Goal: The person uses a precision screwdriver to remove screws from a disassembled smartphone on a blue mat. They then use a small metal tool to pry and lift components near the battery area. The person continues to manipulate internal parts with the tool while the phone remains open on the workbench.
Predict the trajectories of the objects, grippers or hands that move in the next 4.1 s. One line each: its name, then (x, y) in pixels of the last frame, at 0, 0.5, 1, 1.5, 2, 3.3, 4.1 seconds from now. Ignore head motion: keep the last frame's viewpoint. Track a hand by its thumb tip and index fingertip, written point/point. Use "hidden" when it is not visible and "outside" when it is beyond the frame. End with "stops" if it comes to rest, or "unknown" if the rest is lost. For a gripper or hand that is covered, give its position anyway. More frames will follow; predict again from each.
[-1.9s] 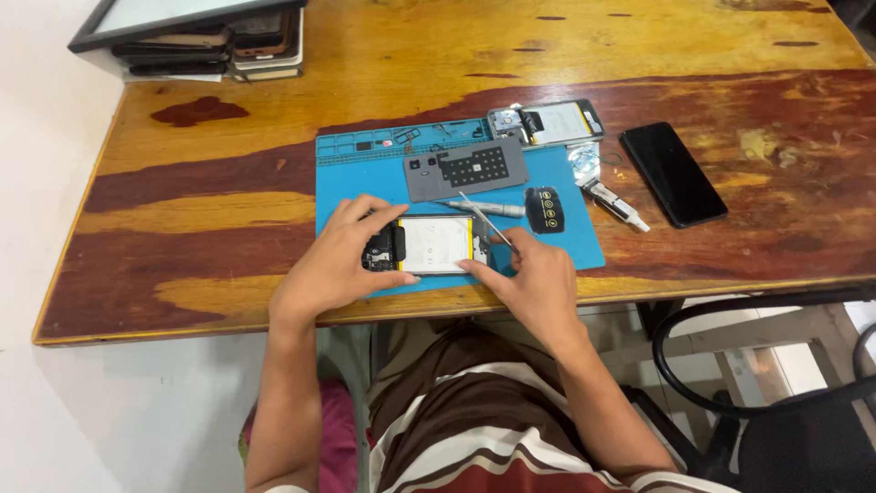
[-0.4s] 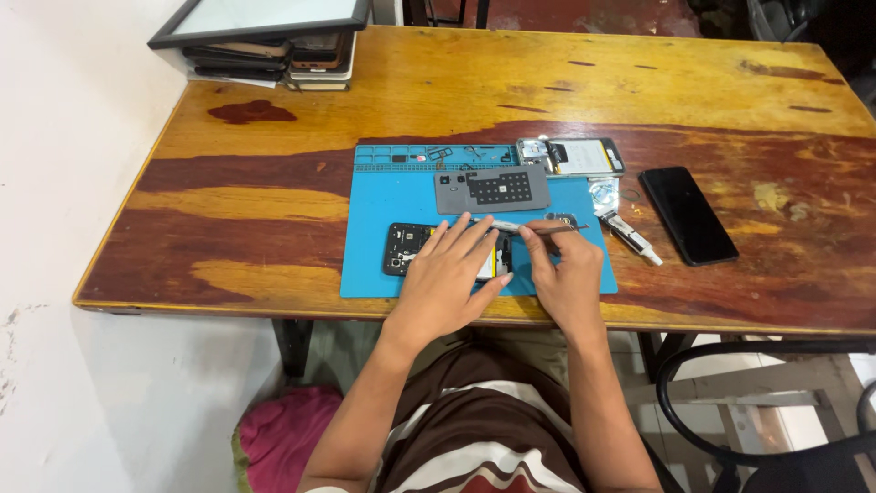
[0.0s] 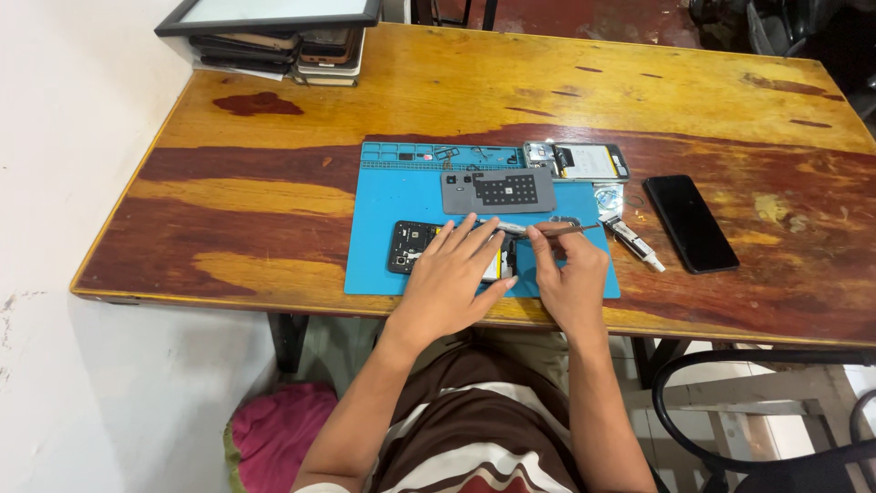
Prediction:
thin metal pry tool: (561, 230) (552, 206) (545, 206) (528, 210) (539, 239) (626, 138) hidden
opened gray-framed smartphone: (578, 162) (578, 162) (578, 162) (578, 162) (578, 162) (606, 127) (491, 188)
left hand: (512, 283)/(497, 232) (501, 296)/(506, 243) (521, 262)/(516, 222) (527, 263)/(510, 223) (518, 246)/(516, 229) (505, 238)/(503, 234) (493, 243)/(491, 236)
right hand: (532, 228)/(535, 226) (528, 215)/(529, 218) (528, 216)/(526, 215) (517, 222)/(521, 221) (522, 245)/(521, 231) (578, 140)/(605, 109) (503, 161)/(518, 130)

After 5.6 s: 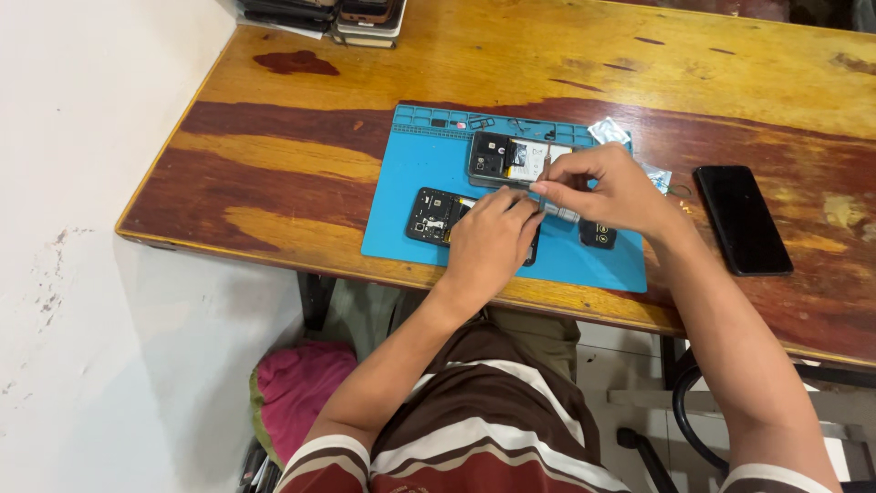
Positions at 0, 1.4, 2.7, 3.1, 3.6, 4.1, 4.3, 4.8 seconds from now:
thin metal pry tool: (545, 170) (684, 93) (666, 135) (676, 132) (695, 127) (674, 160) (671, 161) (631, 149)
thin looped black wire: (682, 193) (682, 193) (682, 193) (682, 193) (682, 193) (645, 185) (629, 181) (584, 172)
left hand: (540, 218)/(534, 204) (568, 242)/(550, 217) (568, 243)/(552, 215) (576, 276)/(553, 220) (575, 284)/(568, 264) (582, 277)/(572, 253) (580, 277)/(570, 251) (583, 202)/(576, 141)
right hand: (541, 191)/(544, 194) (674, 94)/(662, 106) (667, 157)/(661, 150) (669, 133)/(671, 125) (688, 127)/(687, 124) (671, 191)/(672, 183) (673, 186)/(675, 181) (612, 157)/(618, 155)

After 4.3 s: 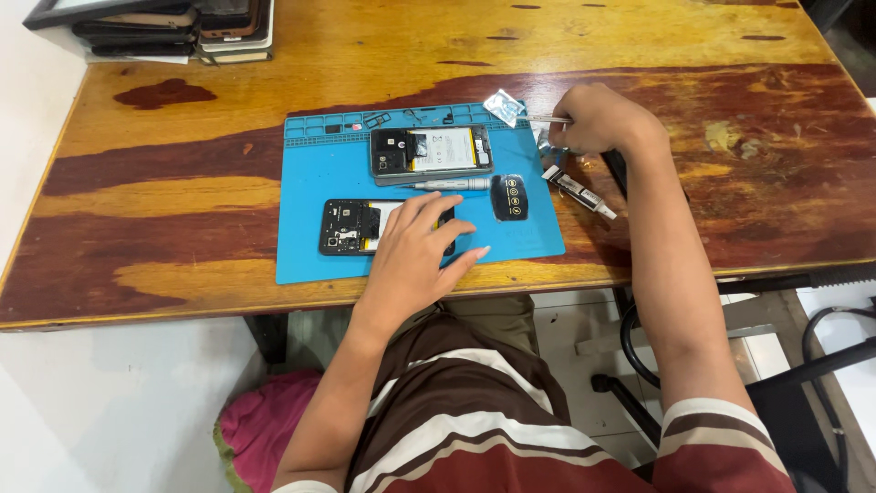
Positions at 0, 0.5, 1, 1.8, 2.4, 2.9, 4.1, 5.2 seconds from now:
thin metal pry tool: (550, 119) (499, 116) (457, 121) (495, 78) (477, 94) (464, 98) (511, 96) (440, 193)
thin looped black wire: (513, 148) (463, 149) (419, 150) (443, 146) (460, 143) (464, 144) hidden (501, 136)
left hand: (481, 256)/(467, 232) (461, 181)/(439, 120) (447, 130)/(443, 115) (388, 66)/(371, 58) (430, 112)/(418, 90) (437, 116)/(429, 109) (421, 107)/(411, 103) (422, 142)/(416, 135)
right hand: (557, 143)/(558, 138) (485, 128)/(489, 125) (435, 129)/(432, 108) (468, 79)/(476, 86) (450, 95)/(459, 101) (443, 106)/(446, 114) (483, 99)/(494, 92) (413, 198)/(434, 213)

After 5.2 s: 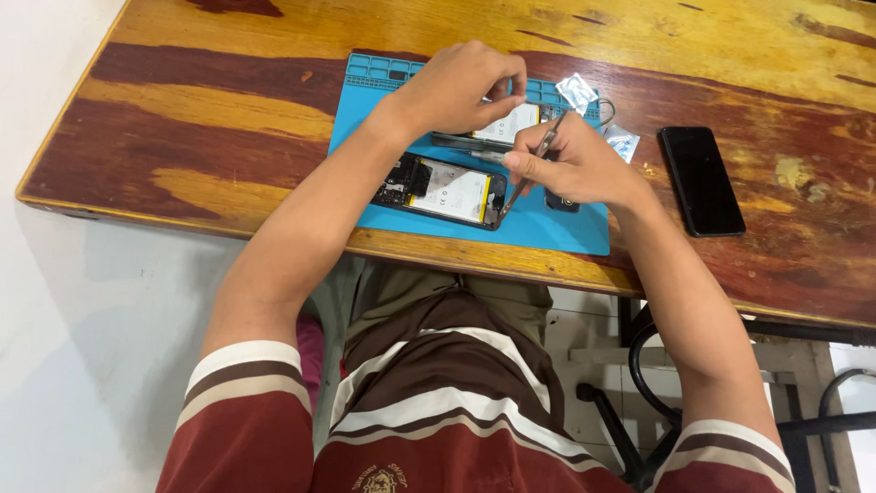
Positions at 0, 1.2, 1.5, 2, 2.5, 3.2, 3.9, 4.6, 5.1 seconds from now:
thin metal pry tool: (534, 160) (538, 129) (534, 129) (529, 134) (533, 129) (533, 130) (527, 130) (537, 124) (540, 135)
left hand: (528, 102)/(524, 94) (520, 108)/(508, 97) (519, 111)/(507, 99) (514, 176)/(522, 167) (524, 170)/(529, 161) (525, 185)/(508, 164) (531, 183)/(515, 162) (546, 173)/(526, 156) (556, 165)/(551, 157)
right hand: (506, 160)/(519, 181) (530, 123)/(525, 135) (524, 125)/(526, 140) (521, 137)/(517, 144) (521, 130)/(520, 144) (522, 132)/(529, 130) (519, 125)/(539, 130) (526, 127)/(551, 135) (539, 130)/(554, 135)

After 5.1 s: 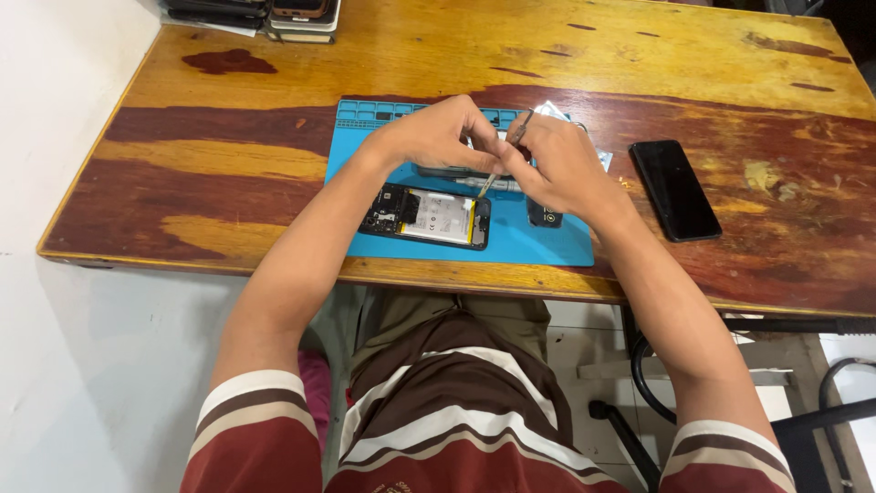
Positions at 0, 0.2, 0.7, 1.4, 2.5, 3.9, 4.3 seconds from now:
left hand: (516, 176)/(513, 170) (515, 179)/(509, 172) (501, 184)/(488, 165) (498, 186)/(491, 170) (501, 193)/(478, 171) (483, 185)/(475, 176) (496, 192)/(477, 179)
right hand: (502, 149)/(516, 153) (500, 141)/(515, 148) (492, 146)/(501, 149) (486, 145)/(505, 147) (485, 148)/(508, 155) (476, 160)/(511, 160) (481, 157)/(498, 155)

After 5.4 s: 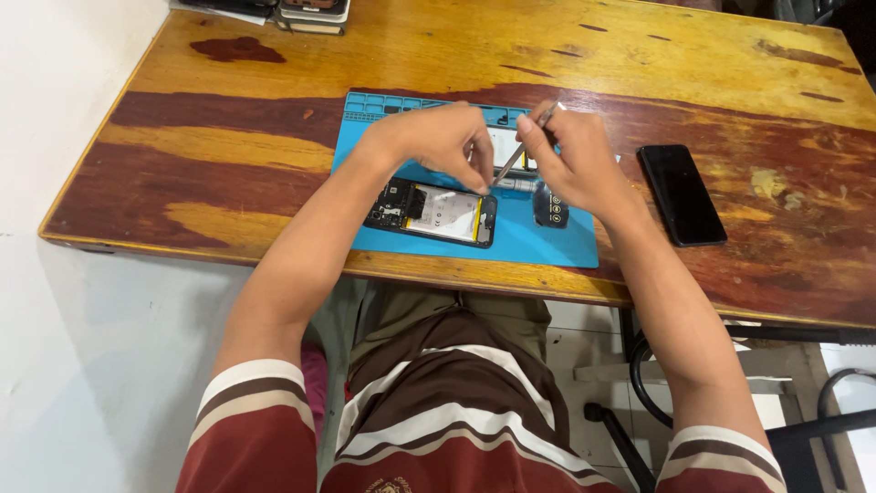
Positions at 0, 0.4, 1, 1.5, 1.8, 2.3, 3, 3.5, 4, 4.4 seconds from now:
left hand: (484, 195)/(486, 187) (482, 195)/(487, 191) (477, 194)/(481, 193) (477, 182)/(481, 178) (473, 176)/(476, 171) (472, 177)/(478, 172) (502, 199)/(494, 187) (500, 196)/(491, 186) (501, 201)/(481, 184) (484, 205)/(490, 195)
right hand: (518, 123)/(526, 140) (524, 122)/(531, 138) (514, 136)/(519, 153) (513, 139)/(520, 154) (508, 141)/(515, 157) (508, 146)/(515, 162) (511, 156)/(510, 158) (506, 149)/(520, 161) (503, 159)/(517, 162) (530, 135)/(541, 145)

